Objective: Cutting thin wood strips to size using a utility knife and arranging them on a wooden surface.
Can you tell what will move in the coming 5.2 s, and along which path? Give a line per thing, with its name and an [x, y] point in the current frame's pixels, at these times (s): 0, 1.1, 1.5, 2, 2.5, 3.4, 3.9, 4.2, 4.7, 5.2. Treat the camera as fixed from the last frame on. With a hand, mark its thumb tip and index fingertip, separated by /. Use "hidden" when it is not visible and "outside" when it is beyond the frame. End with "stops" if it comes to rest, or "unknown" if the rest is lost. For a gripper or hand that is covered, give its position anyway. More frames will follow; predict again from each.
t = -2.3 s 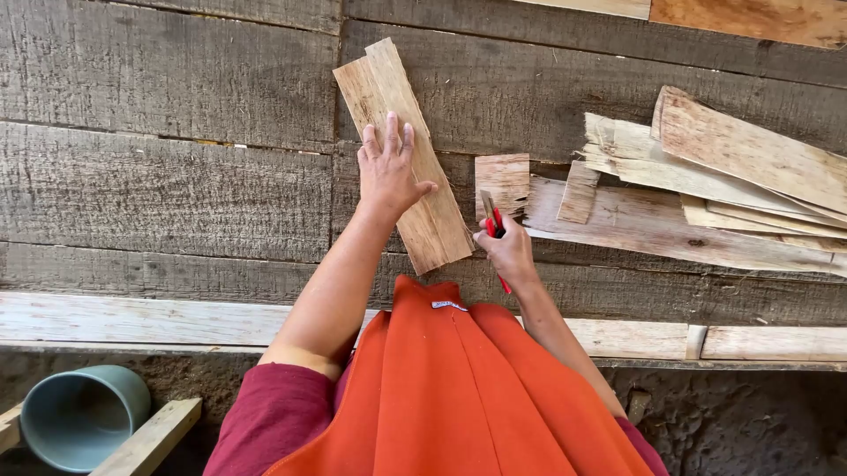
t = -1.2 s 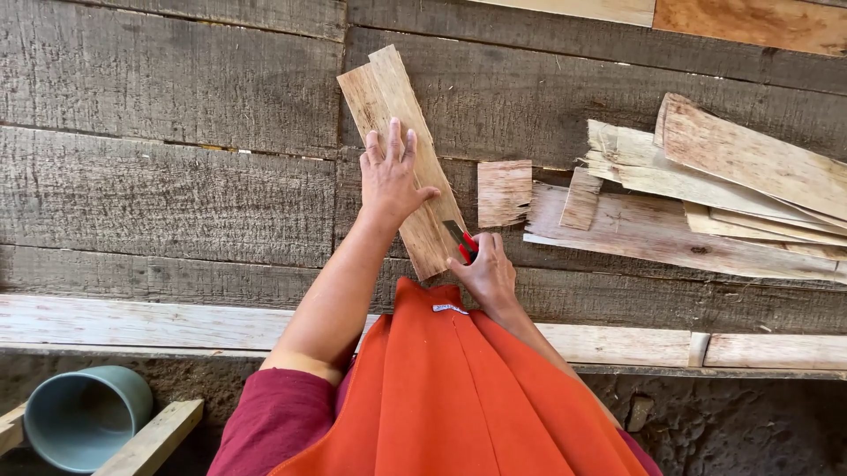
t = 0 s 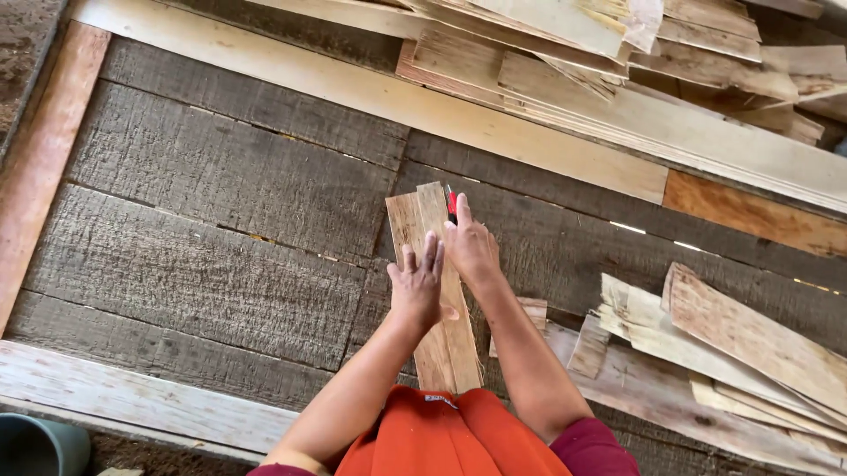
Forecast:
red utility knife: [453, 206] [453, 221] [457, 237] [462, 266] [466, 283] [458, 247] [462, 272] [464, 288] [468, 303] [470, 310]
narrow wooden guide strip: [450, 288] [447, 276] stops
wide rectangular veneer sheet: [418, 291] [417, 280] stops
right hand: [448, 226]/[460, 197] [452, 245]/[465, 215] [463, 267]/[470, 229] [459, 292]/[473, 259] [463, 307]/[475, 280] [453, 267]/[466, 242] [459, 294]/[472, 269] [463, 317]/[475, 280] [470, 335]/[479, 296] [467, 334]/[479, 307]

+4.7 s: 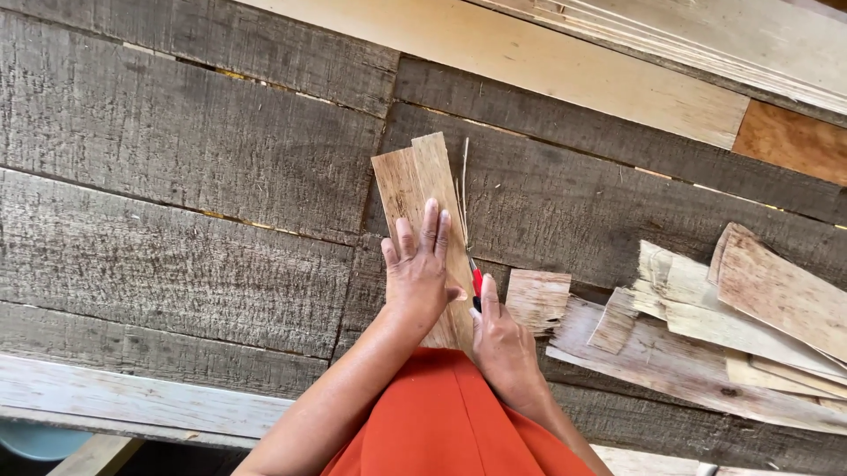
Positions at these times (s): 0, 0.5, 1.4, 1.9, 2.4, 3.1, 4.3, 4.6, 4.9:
red utility knife: [478, 283] [480, 291] [486, 303] [494, 329] [489, 302] [496, 338] [488, 302] [487, 294] [484, 292]
left hand: [461, 299]/[444, 214] [460, 298]/[442, 215] [463, 315]/[449, 243] [461, 310]/[450, 247] [464, 315]/[452, 249] [466, 312]/[451, 248] [466, 325]/[454, 256] stops
right hand: [480, 320]/[492, 275] [477, 320]/[491, 286] [489, 335]/[499, 299] [493, 356]/[508, 322] [484, 327]/[497, 288] [494, 366]/[506, 331] [483, 327]/[498, 290] [482, 320]/[496, 283] [478, 319]/[490, 282]

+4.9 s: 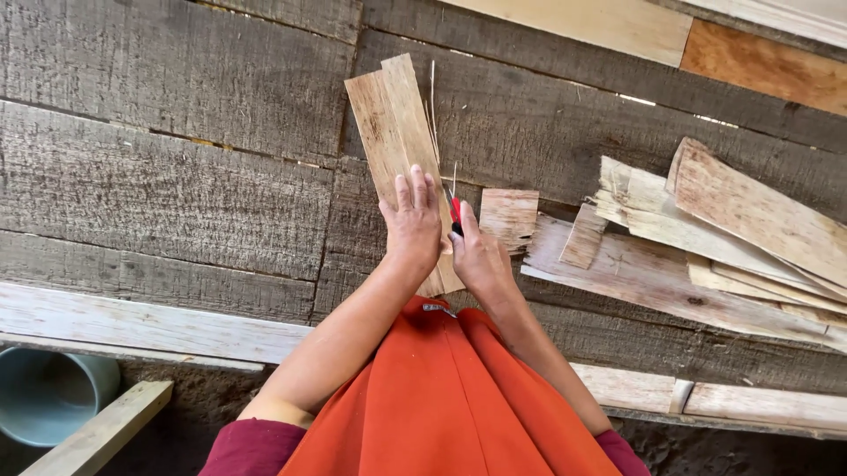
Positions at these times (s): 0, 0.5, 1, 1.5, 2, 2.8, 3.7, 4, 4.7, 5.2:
red utility knife: [455, 212] [457, 229] [464, 251] [468, 269] [471, 273] [475, 294] [503, 288] [529, 300] stops
narrow wooden guide strip: [423, 171] [424, 173] [425, 170] [425, 171] [427, 170] [424, 165] [424, 167] [423, 175] [507, 178] [507, 178]
wide rectangular veneer sheet: [394, 184] [395, 184] [395, 182] [396, 182] [397, 181] [394, 178] [396, 181] [395, 190] [416, 184] [367, 153]
left hand: [440, 250]/[427, 180] [440, 250]/[426, 181] [442, 249]/[425, 181] [446, 251]/[426, 182] [443, 263]/[432, 198] [439, 263]/[427, 199] [450, 268]/[432, 196] [415, 224]/[401, 186] [405, 213]/[388, 201] [369, 205]/[367, 187]
right hand: [450, 236]/[461, 203] [454, 253]/[468, 225] [461, 275]/[474, 248] [464, 294]/[477, 265] [467, 298]/[481, 268] [472, 319]/[486, 291] [502, 310]/[511, 284] [446, 282]/[467, 255] [450, 269]/[472, 239] [482, 263]/[477, 244]

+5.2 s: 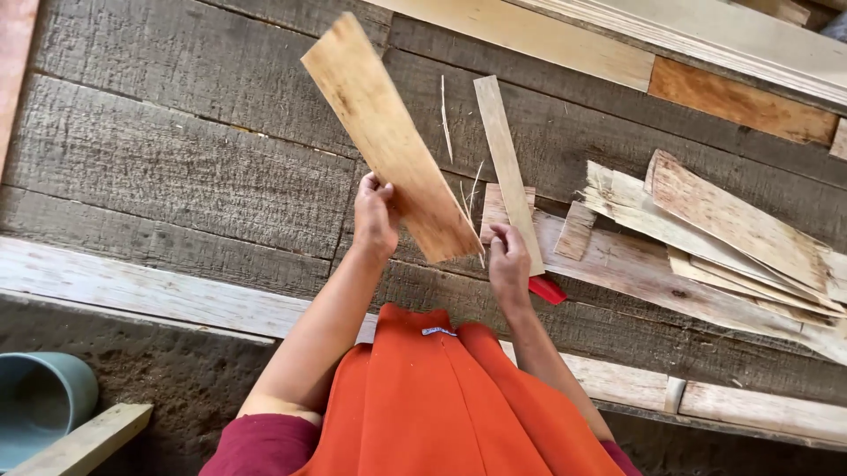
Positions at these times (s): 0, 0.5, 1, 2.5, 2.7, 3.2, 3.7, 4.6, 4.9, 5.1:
red utility knife: [544, 287] [544, 287] [544, 287] [544, 287] [544, 287] [544, 287] [544, 287] [544, 287] [530, 274] [546, 283]
narrow wooden guide strip: [508, 175] [508, 175] [508, 175] [401, 130] [399, 143] stops
wide rectangular veneer sheet: [390, 141] [342, 170] [343, 144] [328, 135] stops
square veneer offcut: [502, 213] [502, 213] [502, 213] [502, 213] [502, 213] [502, 213] [503, 212] [535, 228] [601, 311] [608, 314]
small narrow veneer offcut: [574, 231] [574, 231] [574, 231] [574, 231] [574, 231] [574, 231] [574, 224] [521, 236] hidden hidden
thin wood sliver: [445, 118] [445, 118] [445, 118] [445, 118] [443, 111] [491, 152] hidden hidden hidden hidden
thin forked wood sliver: [471, 212] [471, 212] [471, 212] [467, 195] [455, 199] [486, 188] [511, 218] [554, 270] [676, 337] [653, 319]
left hand: [389, 187]/[387, 173] [358, 181]/[387, 170] [332, 175]/[323, 158] [441, 159]/[429, 142] [451, 144]/[437, 135] [464, 171]/[462, 175] [500, 222]/[484, 184] [514, 224]/[509, 208] [544, 287]/[550, 278] [525, 258]/[525, 238]
right hand: [489, 243]/[484, 227] [445, 268]/[452, 243] [447, 236]/[457, 218] [452, 208]/[476, 200] [458, 213]/[463, 212] [481, 162]/[481, 167] [546, 235]/[573, 239] [549, 227]/[567, 217] [599, 301]/[609, 297] [606, 288]/[613, 267]

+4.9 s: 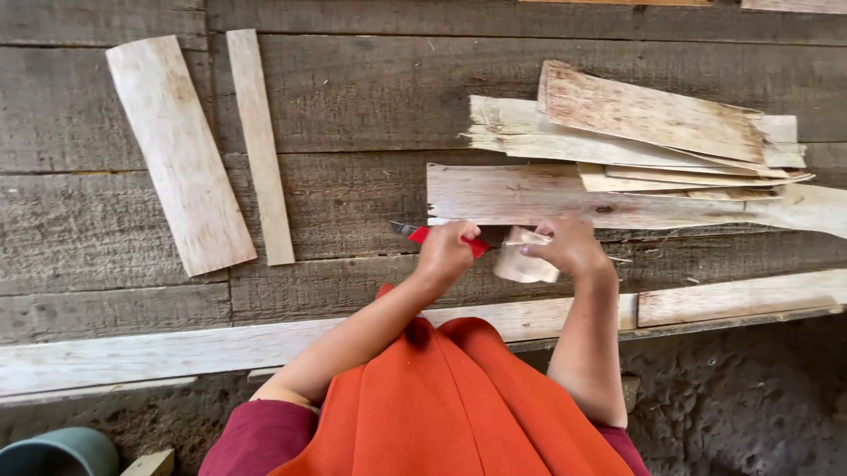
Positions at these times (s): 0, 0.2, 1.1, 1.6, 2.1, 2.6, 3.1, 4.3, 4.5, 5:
red utility knife: [443, 239] [459, 244] [455, 244] [455, 244] [455, 244] [454, 247] [453, 222] [365, 248] [397, 254] [431, 209]
narrow wooden guide strip: [261, 147] [261, 147] [261, 147] [261, 147] [261, 147] [261, 147] [261, 147] [260, 139] [360, 92] [427, 91]
veneer sheet with splintered end: [652, 115] [652, 115] [652, 115] [675, 113] [589, 107] [406, 138] [383, 179] [296, 181] [293, 182] [321, 229]
thin forked wood sliver: [614, 259] [592, 242] stops
stack of ragged veneer sheets: [631, 145] [631, 145] [638, 152] [655, 166] [659, 152] [646, 155] stops
left hand: [470, 246]/[474, 235] [439, 223]/[434, 201] [478, 135]/[465, 136] [497, 190]/[490, 179] [460, 119]/[474, 133] [305, 169]/[277, 143] [246, 204]/[233, 175] [255, 177]/[242, 181] [257, 171]/[247, 188] [251, 180]/[226, 179]
right hand: [517, 247]/[531, 239] [532, 229]/[534, 205] [542, 162]/[542, 169] [565, 160]/[577, 128] [509, 167]/[477, 141] [431, 255]/[427, 237] [448, 186]/[455, 196] [335, 208]/[345, 198] [375, 200]/[391, 186] [407, 203]/[430, 180]

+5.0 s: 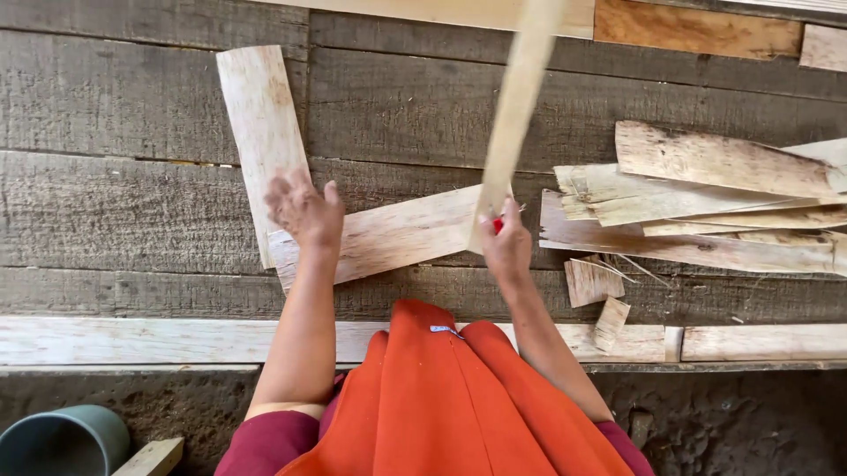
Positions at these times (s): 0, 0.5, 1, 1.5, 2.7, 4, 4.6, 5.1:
red utility knife: [498, 226] [448, 232] [444, 234] [443, 236] [462, 269] [457, 277] [466, 249] [451, 265]
narrow wooden guide strip: [515, 116] [406, 161] [404, 164] [407, 159] [428, 174] [411, 186] [415, 196] [413, 197]
wide rectangular veneer sheet: [267, 152] [308, 161] [310, 141] [183, 134] [239, 124] stops
veneer sheet with splintered end: [394, 234] [394, 234] [394, 234] [394, 234] [355, 238] stops
left hand: [332, 184]/[309, 180] [292, 201]/[288, 198] [313, 174]/[300, 171] [280, 179]/[204, 178] [411, 256]/[402, 198] [431, 247]/[409, 194] stops
right hand: [480, 219]/[501, 199] [429, 236]/[441, 207] [424, 240]/[437, 209] [420, 240]/[440, 209] [433, 266]/[455, 237] [431, 285]/[444, 252] [447, 259]/[456, 240] [435, 278]/[442, 255]

